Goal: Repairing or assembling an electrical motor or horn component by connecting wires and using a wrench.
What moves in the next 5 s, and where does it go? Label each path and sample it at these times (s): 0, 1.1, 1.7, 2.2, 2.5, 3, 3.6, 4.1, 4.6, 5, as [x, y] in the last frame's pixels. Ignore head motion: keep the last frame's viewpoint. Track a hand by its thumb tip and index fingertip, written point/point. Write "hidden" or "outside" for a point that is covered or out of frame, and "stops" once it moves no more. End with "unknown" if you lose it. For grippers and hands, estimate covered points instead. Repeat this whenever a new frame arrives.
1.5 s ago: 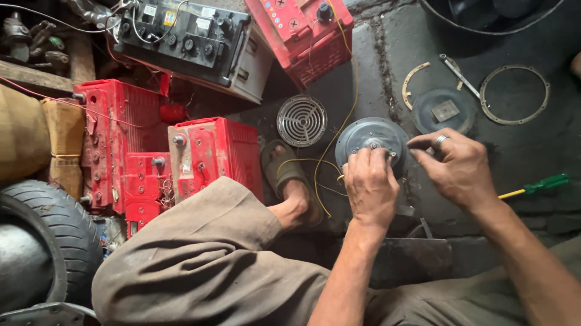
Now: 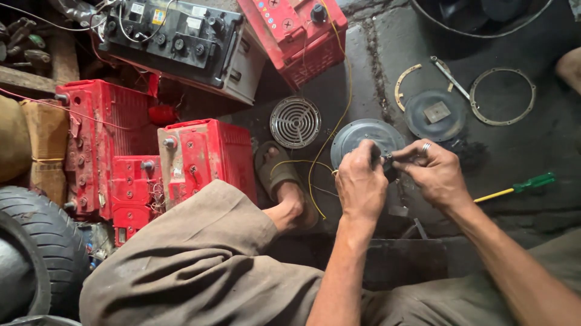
round grey horn body: [369, 152] [371, 152] [369, 151] [365, 159] [360, 161] [365, 162] [378, 162] stops
small steel wrench: hidden hidden hidden hidden hidden hidden [432, 162] [406, 132] [399, 137] [399, 140]
short yellow horn lead wire: [335, 171] hidden hidden [366, 130] [375, 141] [364, 143] [366, 152] [369, 149] [366, 152] hidden
left hand: [381, 157]/[375, 152] [383, 156]/[375, 150] [375, 158]/[377, 145] [376, 135]/[384, 125] [371, 137]/[376, 129] [356, 139]/[360, 130] [384, 156]/[385, 133] [383, 152]/[388, 139] [386, 153]/[384, 140] [390, 154]/[385, 142]
right hand: [397, 167]/[395, 156] [388, 160]/[396, 149] [394, 158]/[392, 149] [389, 161]/[391, 153] [395, 164]/[391, 152] [396, 157]/[390, 145] [431, 119]/[426, 120] [424, 89]/[413, 93] [408, 86]/[396, 94] [411, 89]/[398, 98]

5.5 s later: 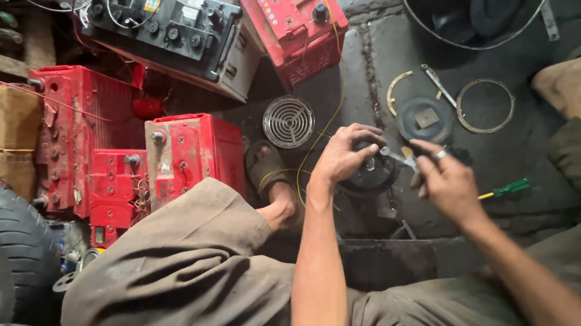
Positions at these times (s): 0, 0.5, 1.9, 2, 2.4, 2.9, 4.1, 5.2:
round grey horn body: [368, 165] [359, 168] [360, 166] [356, 168] [359, 167] [362, 165] [362, 163] [367, 161]
small steel wrench: [403, 159] [374, 161] [356, 163] [356, 163] hidden hidden hidden [388, 165]
left hand: [376, 150]/[383, 143] [371, 157]/[379, 146] [364, 152]/[368, 144] [364, 152]/[372, 143] [362, 165]/[375, 137] [363, 151]/[368, 139] [362, 151]/[370, 139] [367, 155]/[375, 148]
right hand: [419, 161]/[410, 146] [370, 190]/[357, 178] [360, 134]/[360, 126] [367, 131]/[364, 123] [356, 175]/[326, 168] [356, 131]/[343, 121] [347, 138]/[345, 130] [391, 185]/[382, 173]

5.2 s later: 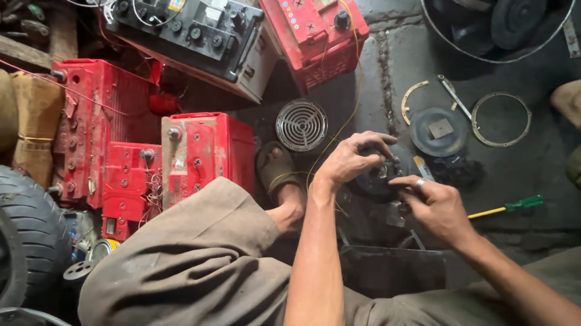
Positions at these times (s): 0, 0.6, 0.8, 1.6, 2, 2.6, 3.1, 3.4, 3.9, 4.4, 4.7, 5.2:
small steel wrench: [399, 174] [410, 207] [414, 198] [442, 142] [415, 142] [405, 137] [415, 149] [417, 167] [408, 172] [400, 185] [389, 182] [403, 170]
left hand: [379, 163]/[388, 157] [379, 164]/[388, 157] [383, 164]/[386, 154] [391, 165]/[388, 155] [389, 165]/[386, 156] [387, 165]/[385, 157] [386, 165]/[386, 157] [387, 165]/[387, 157] [386, 167]/[386, 159] [385, 171]/[387, 164] stops
right hand: [401, 195]/[393, 182] [426, 209]/[413, 196] [407, 206]/[402, 198] [458, 122]/[452, 129] [431, 115]/[428, 125] [409, 108]/[410, 120] [426, 133]/[424, 141] [435, 171]/[431, 167] [422, 196]/[419, 172] [413, 223]/[395, 203] [402, 209]/[379, 199] [373, 140]/[381, 136]

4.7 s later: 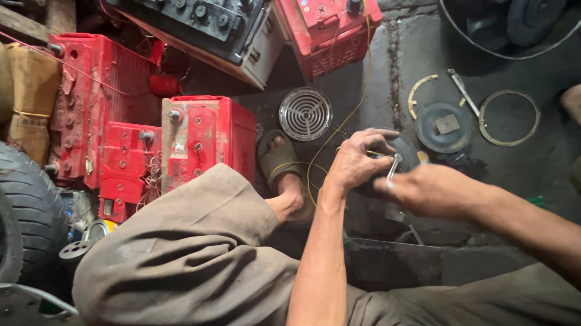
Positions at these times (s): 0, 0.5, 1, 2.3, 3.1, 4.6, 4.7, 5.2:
small steel wrench: [392, 172] [407, 161] [420, 151] [396, 168] [422, 153] [417, 164] [428, 157] [419, 149]
left hand: [389, 161]/[390, 154] [391, 162]/[395, 147] [391, 162]/[393, 153] [392, 160]/[396, 152] [398, 161]/[401, 152] [410, 192]/[408, 146] stops
right hand: [403, 200]/[380, 190] [378, 129]/[386, 125] [437, 135]/[442, 145] [395, 175]/[380, 190] [435, 150]/[433, 148] [425, 166]/[421, 183] [436, 157]/[431, 172] [428, 149]/[427, 134]

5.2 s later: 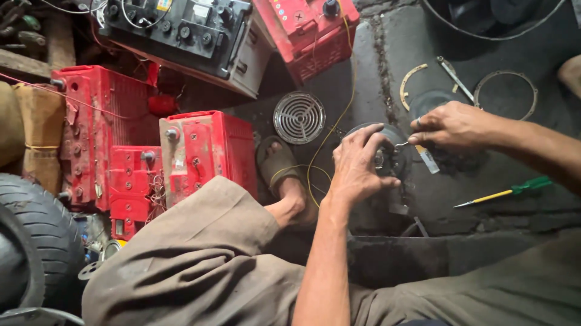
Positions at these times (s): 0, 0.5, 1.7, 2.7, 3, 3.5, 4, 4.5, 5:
small steel wrench: [409, 142] [406, 148] [405, 156] [403, 157] [404, 156] hidden hidden hidden hidden
long yellow wire: [328, 134] [328, 134] [328, 134] [328, 134] [328, 134] [328, 134] [328, 134] [321, 145] [315, 183]
left hand: [395, 187]/[389, 142] [398, 181]/[386, 136] [400, 181]/[387, 137] [398, 182]/[386, 137] [399, 181]/[387, 136] [403, 186]/[392, 137] [324, 186]/[324, 183] [327, 203]/[327, 204] [272, 145]/[277, 143]
right hand: [416, 142]/[416, 127] [412, 149]/[412, 136] [411, 153]/[419, 160] [412, 155]/[415, 156] [413, 154]/[421, 169] [438, 138]/[435, 156] [412, 172]/[415, 174] [422, 133]/[431, 131] [334, 156]/[338, 150]

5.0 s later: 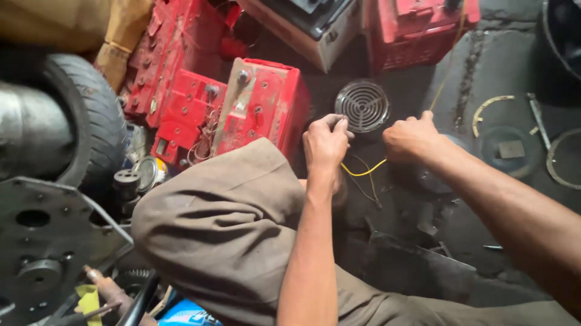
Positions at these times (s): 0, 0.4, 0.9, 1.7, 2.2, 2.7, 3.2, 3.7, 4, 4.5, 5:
long yellow wire: [366, 172] [363, 158] [394, 154] [419, 158] [399, 154] [449, 111] [473, 68] [460, 81] [469, 78] [471, 88] [476, 84]
short yellow horn lead wire: [412, 157] [408, 155] [404, 153] [476, 164] [409, 112] [408, 147] [477, 195] [461, 194] [462, 196] [466, 209] [466, 204]
left hand: [344, 118]/[347, 118] [326, 97]/[333, 95] [299, 84]/[309, 72] [391, 88]/[401, 65] [375, 71]/[390, 54] [401, 81]/[414, 78] [469, 106]/[473, 93] [498, 118]/[501, 108] [499, 115]/[505, 101] [503, 119]/[504, 108] [503, 122]/[507, 110]
right hand: [394, 153]/[399, 149] [395, 147]/[400, 142] [442, 166]/[420, 151] [491, 92]/[462, 98] [424, 131]/[427, 151] [430, 160]/[434, 163] [511, 146]/[479, 99] [519, 122]/[510, 132] [527, 123]/[504, 130] [518, 134]/[530, 138] [516, 128]/[536, 118]

